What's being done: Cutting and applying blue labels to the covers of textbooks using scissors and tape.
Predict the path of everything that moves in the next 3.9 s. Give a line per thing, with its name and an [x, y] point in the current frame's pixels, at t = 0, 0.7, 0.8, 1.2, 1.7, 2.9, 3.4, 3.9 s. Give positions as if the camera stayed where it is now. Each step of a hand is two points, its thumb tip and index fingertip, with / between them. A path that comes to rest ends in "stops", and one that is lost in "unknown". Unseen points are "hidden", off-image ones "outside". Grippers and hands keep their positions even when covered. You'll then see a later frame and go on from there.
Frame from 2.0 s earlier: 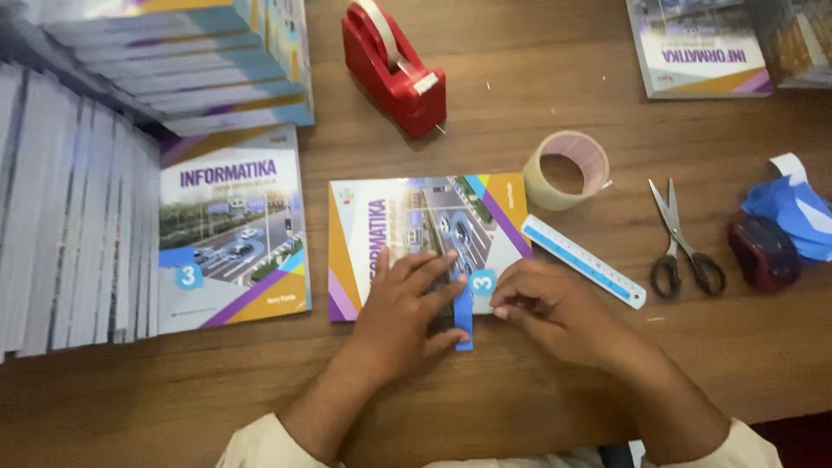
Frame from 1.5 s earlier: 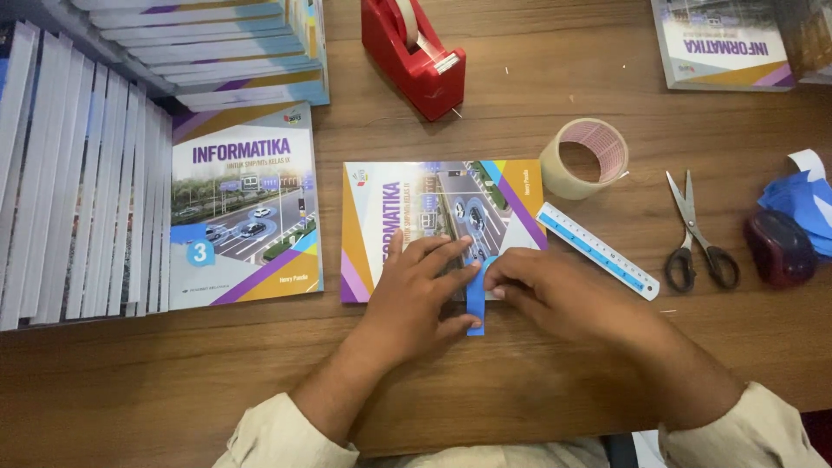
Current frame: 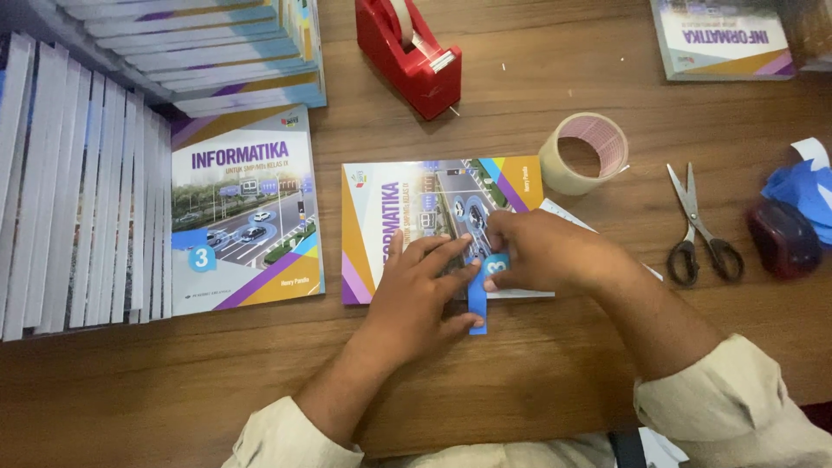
roll of clear packing tape: [584, 153] [595, 160] [598, 146] [477, 191] [446, 240] [474, 308] [516, 405] [574, 423]
blue label strip: [477, 299] [510, 322] stops
left hand: [478, 324]/[479, 267] [485, 300]/[479, 250] [489, 300]/[481, 254] [427, 269]/[380, 201] [400, 256]/[400, 197] [412, 265]/[415, 267] [498, 344]/[497, 346] [528, 432]/[509, 435]
right hand: [498, 281]/[499, 252] [623, 214]/[613, 163] [623, 191]/[608, 161] [493, 239]/[478, 203] [475, 276]/[458, 267] [523, 296]/[522, 212] [544, 407]/[525, 378] [557, 439]/[557, 386]

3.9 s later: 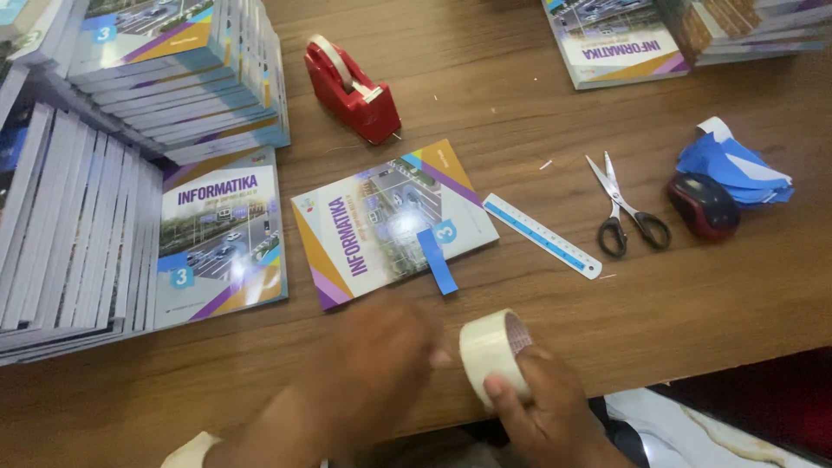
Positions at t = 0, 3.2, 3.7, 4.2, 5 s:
roll of clear packing tape: [498, 356] hidden hidden [494, 332] [474, 321]
blue label strip: [437, 261] [437, 261] [437, 261] [456, 245] [441, 230]
left hand: [434, 347]/[423, 354] [430, 233]/[428, 219] [437, 234]/[436, 235] [446, 295]/[462, 245] [413, 275]/[399, 242]

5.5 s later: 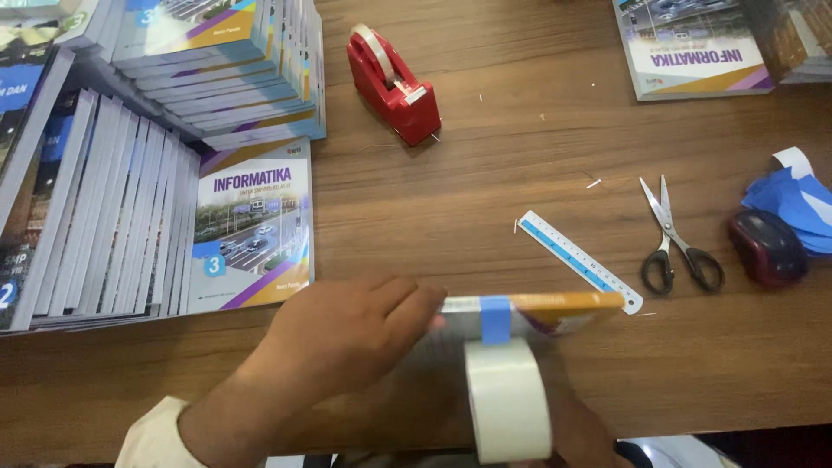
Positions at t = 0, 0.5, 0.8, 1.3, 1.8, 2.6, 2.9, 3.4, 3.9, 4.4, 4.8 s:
Informatika textbook: [501, 325] [458, 308] [464, 299] [464, 299] [464, 299] [498, 288] [495, 285] [513, 268] stops
roll of clear packing tape: [507, 400] [483, 279] [483, 269] [490, 282] [490, 280] [460, 287] [460, 287] [485, 264] [482, 266] [478, 266] [485, 255]
left hand: [431, 319]/[419, 303] [440, 272]/[438, 233] [451, 294]/[435, 231] [451, 306]/[467, 215] [449, 301]/[484, 242] [476, 438]/[454, 312] [471, 402]/[450, 319] [487, 427]/[488, 316] [486, 335]/[466, 267] [481, 291]/[481, 231] [483, 261]/[486, 216]
right hand: [517, 431]/[508, 375] [493, 330]/[493, 299] [496, 318]/[492, 295] [493, 342]/[498, 311] [492, 347]/[518, 297] [472, 241]/[510, 151] [496, 296]/[486, 223] [488, 306]/[488, 221] [503, 302]/[521, 216] [661, 285]/[687, 274] [670, 288]/[699, 273]

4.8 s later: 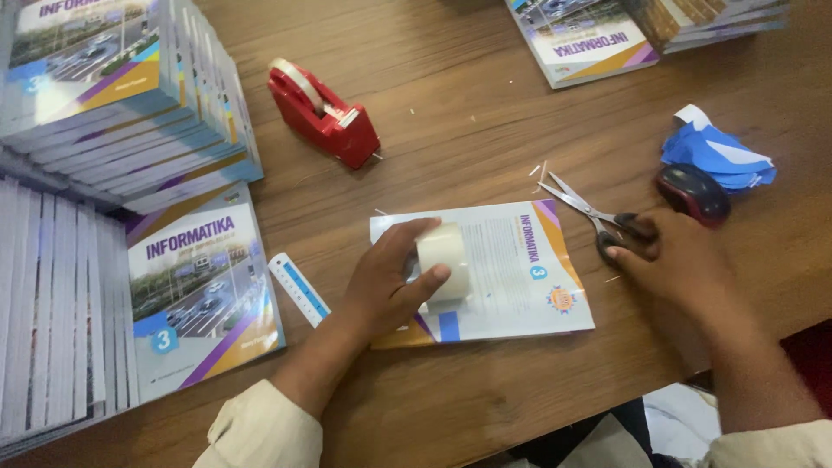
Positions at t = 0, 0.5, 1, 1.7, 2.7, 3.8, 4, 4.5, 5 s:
roll of clear packing tape: [443, 263] [443, 265] [441, 270] [458, 321] [442, 269] stops
black-handled scissors: [598, 218] [566, 291] [579, 300] [432, 214] [542, 298] [545, 317] [545, 315] [513, 307] [500, 305]
left hand: [443, 269]/[435, 225] [446, 287]/[439, 227] [445, 323]/[430, 234] [447, 327]/[465, 326] [450, 304]/[421, 232] [442, 297]/[418, 232] [441, 299]/[419, 232] [443, 304]/[418, 234] [447, 304]/[422, 233]
right hand: [612, 252]/[631, 232] [600, 322]/[588, 278] [582, 345]/[591, 292] [437, 256]/[458, 203] [542, 338]/[539, 290] [568, 347]/[568, 303] [571, 341]/[563, 301] [541, 335]/[550, 294] [534, 334]/[534, 292]

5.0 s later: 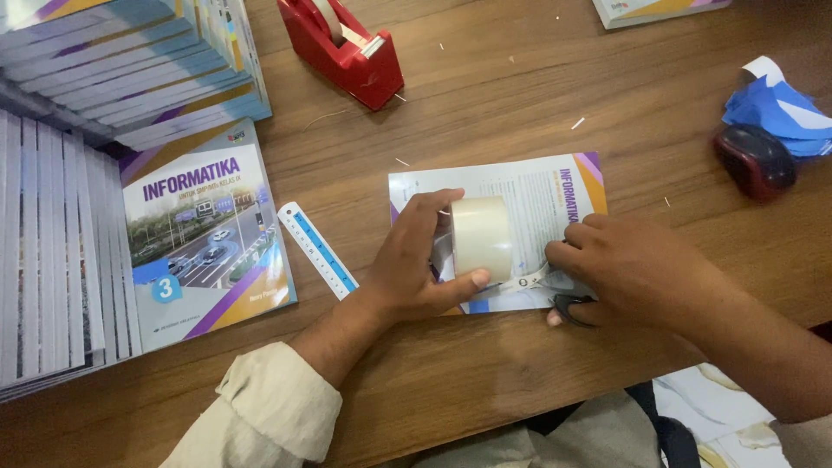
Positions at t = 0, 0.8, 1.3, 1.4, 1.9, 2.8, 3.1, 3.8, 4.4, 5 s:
roll of clear packing tape: [481, 241] [483, 240] [481, 238] [480, 238] [476, 230] [594, 153] [630, 126] [620, 111] stops
black-handled scissors: [533, 281] [533, 284] [532, 284] [532, 283] [538, 285] [636, 167] [660, 165] [650, 145] stops
left hand: [484, 278]/[460, 196] [486, 277]/[466, 196] [483, 271]/[462, 194] [483, 272]/[462, 195] [477, 261]/[452, 186] [610, 194]/[596, 86] [650, 163]/[642, 68] [422, 220]/[404, 198] [420, 229]/[403, 200] [422, 233]/[403, 201]
right hand: [567, 314]/[571, 269] [575, 310]/[583, 280] [574, 308]/[580, 278] [576, 308]/[581, 276] [584, 307]/[587, 276] [641, 199]/[671, 178] [658, 194]/[685, 174] [529, 339]/[525, 307] [516, 346]/[507, 287] [510, 320]/[521, 240]

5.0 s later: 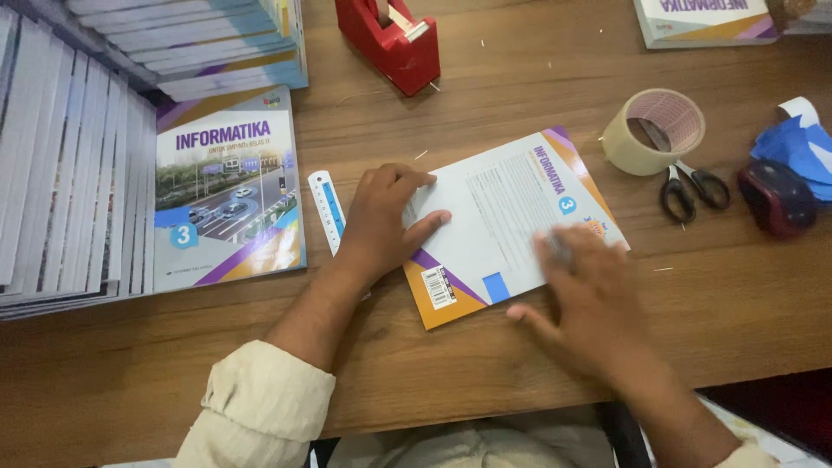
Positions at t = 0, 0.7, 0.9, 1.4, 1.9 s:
right hand: [516, 313]/[539, 238] [521, 327]/[541, 265] [478, 361]/[491, 278] [468, 351]/[487, 272] [482, 331]/[509, 268]

